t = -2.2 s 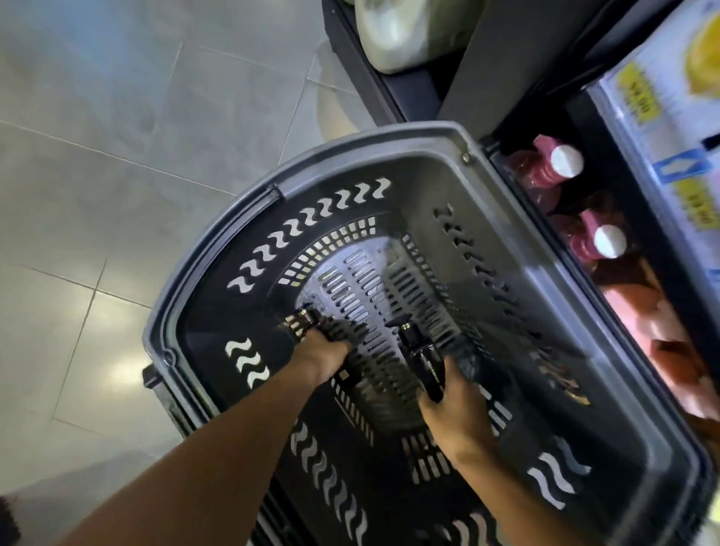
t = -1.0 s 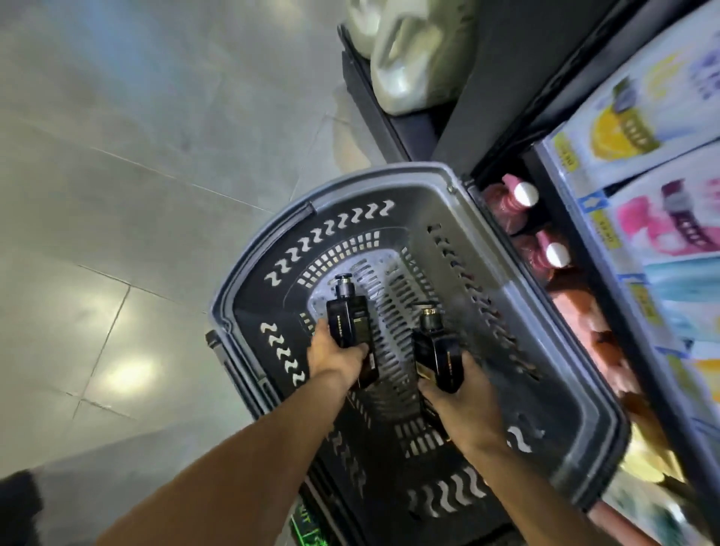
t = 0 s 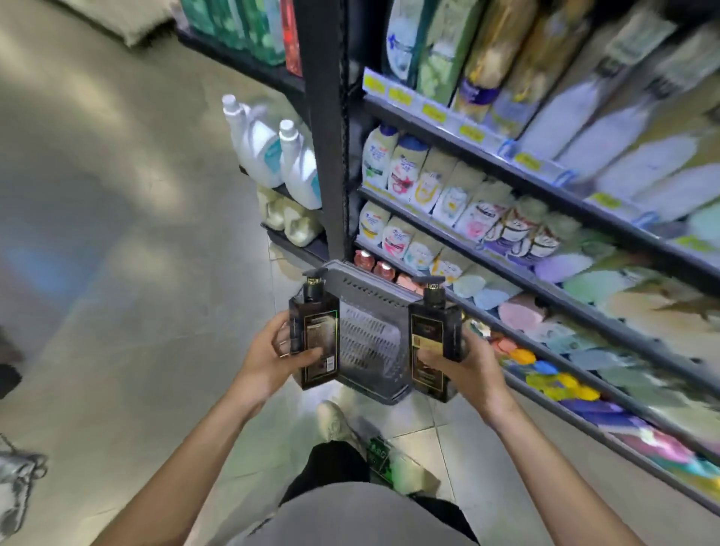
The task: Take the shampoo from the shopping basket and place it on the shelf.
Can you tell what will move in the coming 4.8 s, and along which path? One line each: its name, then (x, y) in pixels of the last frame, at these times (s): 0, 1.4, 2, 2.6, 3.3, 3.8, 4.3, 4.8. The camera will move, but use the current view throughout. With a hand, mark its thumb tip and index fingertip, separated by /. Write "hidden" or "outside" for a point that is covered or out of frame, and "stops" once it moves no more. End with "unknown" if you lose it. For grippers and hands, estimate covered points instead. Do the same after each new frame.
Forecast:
black pump shampoo bottle with gold label: (315, 335) outside hidden hidden hidden hidden hidden hidden
left hand: (318, 360)/(310, 319) outside unknown

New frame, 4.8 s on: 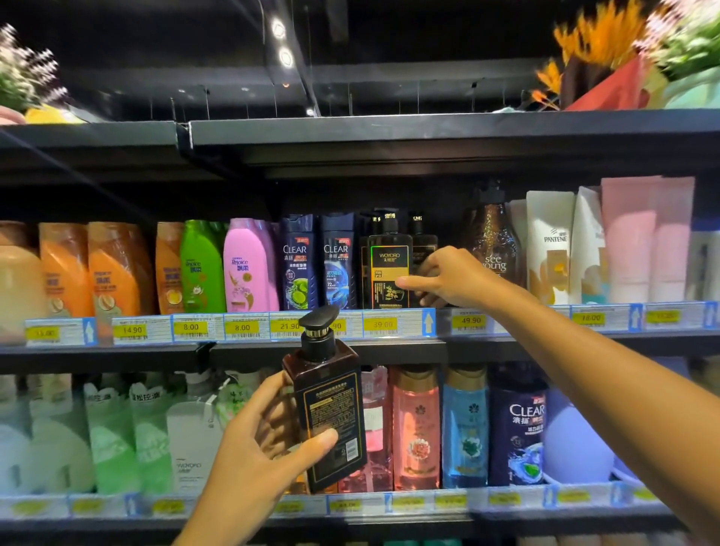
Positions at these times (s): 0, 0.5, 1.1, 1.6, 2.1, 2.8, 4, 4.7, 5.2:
black pump shampoo bottle with gold label: (327, 410) (320, 413) (327, 374) (411, 336) (413, 335) (439, 236) (423, 267) stops
left hand: (349, 444)/(311, 370) (343, 455)/(303, 378) (346, 411)/(320, 351) (405, 391)/(378, 305) (394, 388)/(381, 334) (339, 302)/(339, 288) (329, 314)/(332, 313) (328, 315)/(331, 313) (332, 314)/(335, 306)
right hand: (395, 283)/(414, 288) (386, 285)/(406, 295) (369, 324)/(379, 296) (408, 355)/(405, 307) (446, 337)/(426, 317) (447, 248)/(458, 207) (428, 287)/(445, 294) (428, 288)/(446, 290) (435, 286)/(448, 275)

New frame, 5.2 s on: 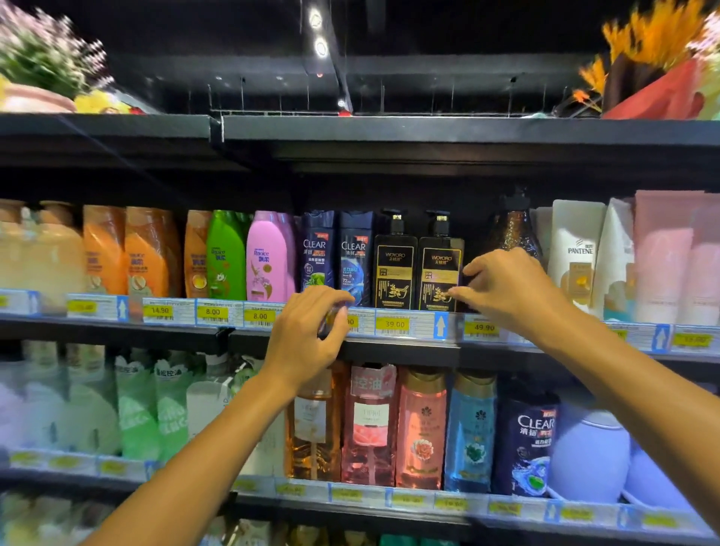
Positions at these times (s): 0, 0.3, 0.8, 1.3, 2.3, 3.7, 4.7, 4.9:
left hand: (345, 309)/(349, 301) (311, 245)/(314, 225) (319, 224)/(329, 203) (320, 227)/(326, 205) (247, 211)/(252, 178) (211, 242)/(218, 189) outside unknown
right hand: (449, 289)/(464, 280) (408, 255)/(415, 235) (344, 239)/(352, 203) (351, 245)/(347, 208) (292, 232)/(297, 182) (248, 260)/(267, 196) outside outside

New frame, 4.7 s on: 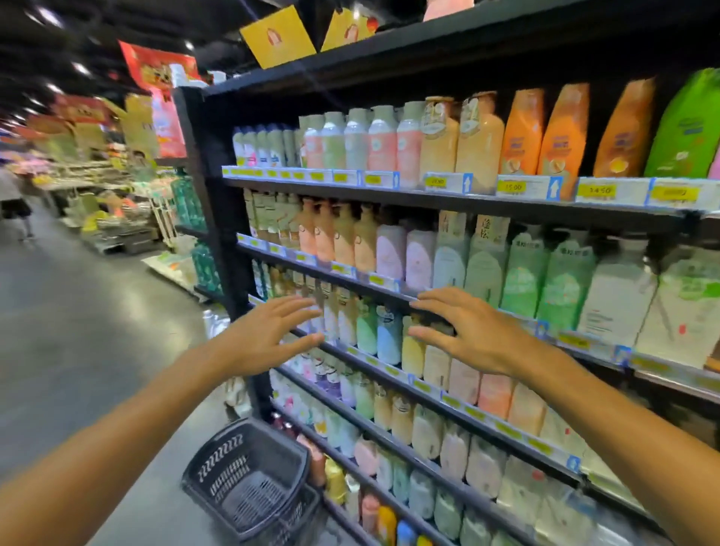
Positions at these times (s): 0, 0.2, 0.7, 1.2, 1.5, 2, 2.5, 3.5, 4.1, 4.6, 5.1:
left hand: (320, 338)/(324, 312) (233, 357)/(243, 334) (101, 350)/(118, 332) (171, 299)/(183, 292) (186, 258)/(199, 251) (207, 217)/(221, 207) (223, 148)/(229, 132) (258, 139)/(265, 123) (256, 139)/(263, 119) (241, 152)/(230, 132) (243, 159)/(250, 153)
right hand: (414, 327)/(412, 306) (318, 350)/(330, 329) (179, 333)/(200, 316) (206, 296)/(222, 289) (213, 261)/(228, 255) (216, 219)/(231, 210) (241, 152)/(252, 143) (271, 159)/(281, 163) (271, 159)/(282, 161) (266, 159)/(270, 164) (260, 157)/(277, 170)

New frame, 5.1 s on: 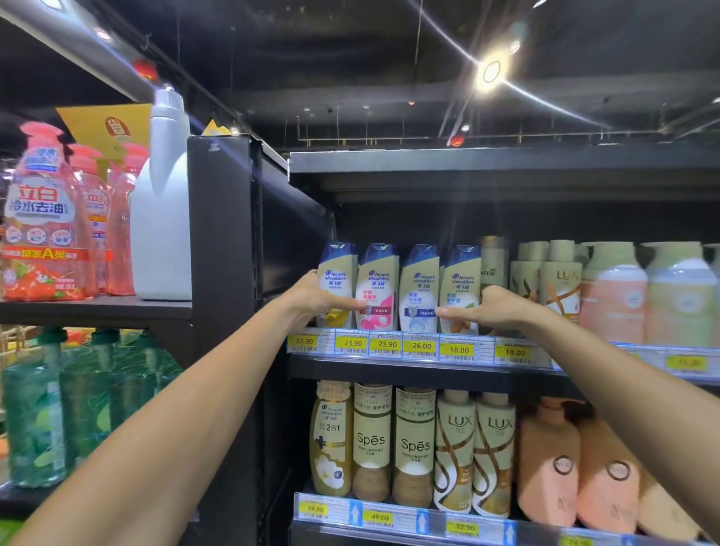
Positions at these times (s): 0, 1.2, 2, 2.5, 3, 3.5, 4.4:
left hand: (368, 308)/(349, 292) (376, 304)/(346, 289) (367, 306)/(326, 263) (367, 309)/(334, 273) (374, 312)/(331, 270) (376, 311)/(331, 270) (360, 303)/(325, 283)
right hand: (438, 306)/(461, 332) (427, 308)/(452, 323) (446, 298)/(499, 312) (412, 285)/(436, 261) (403, 287)/(433, 264) (386, 297)/(423, 259) (436, 337)/(473, 260)

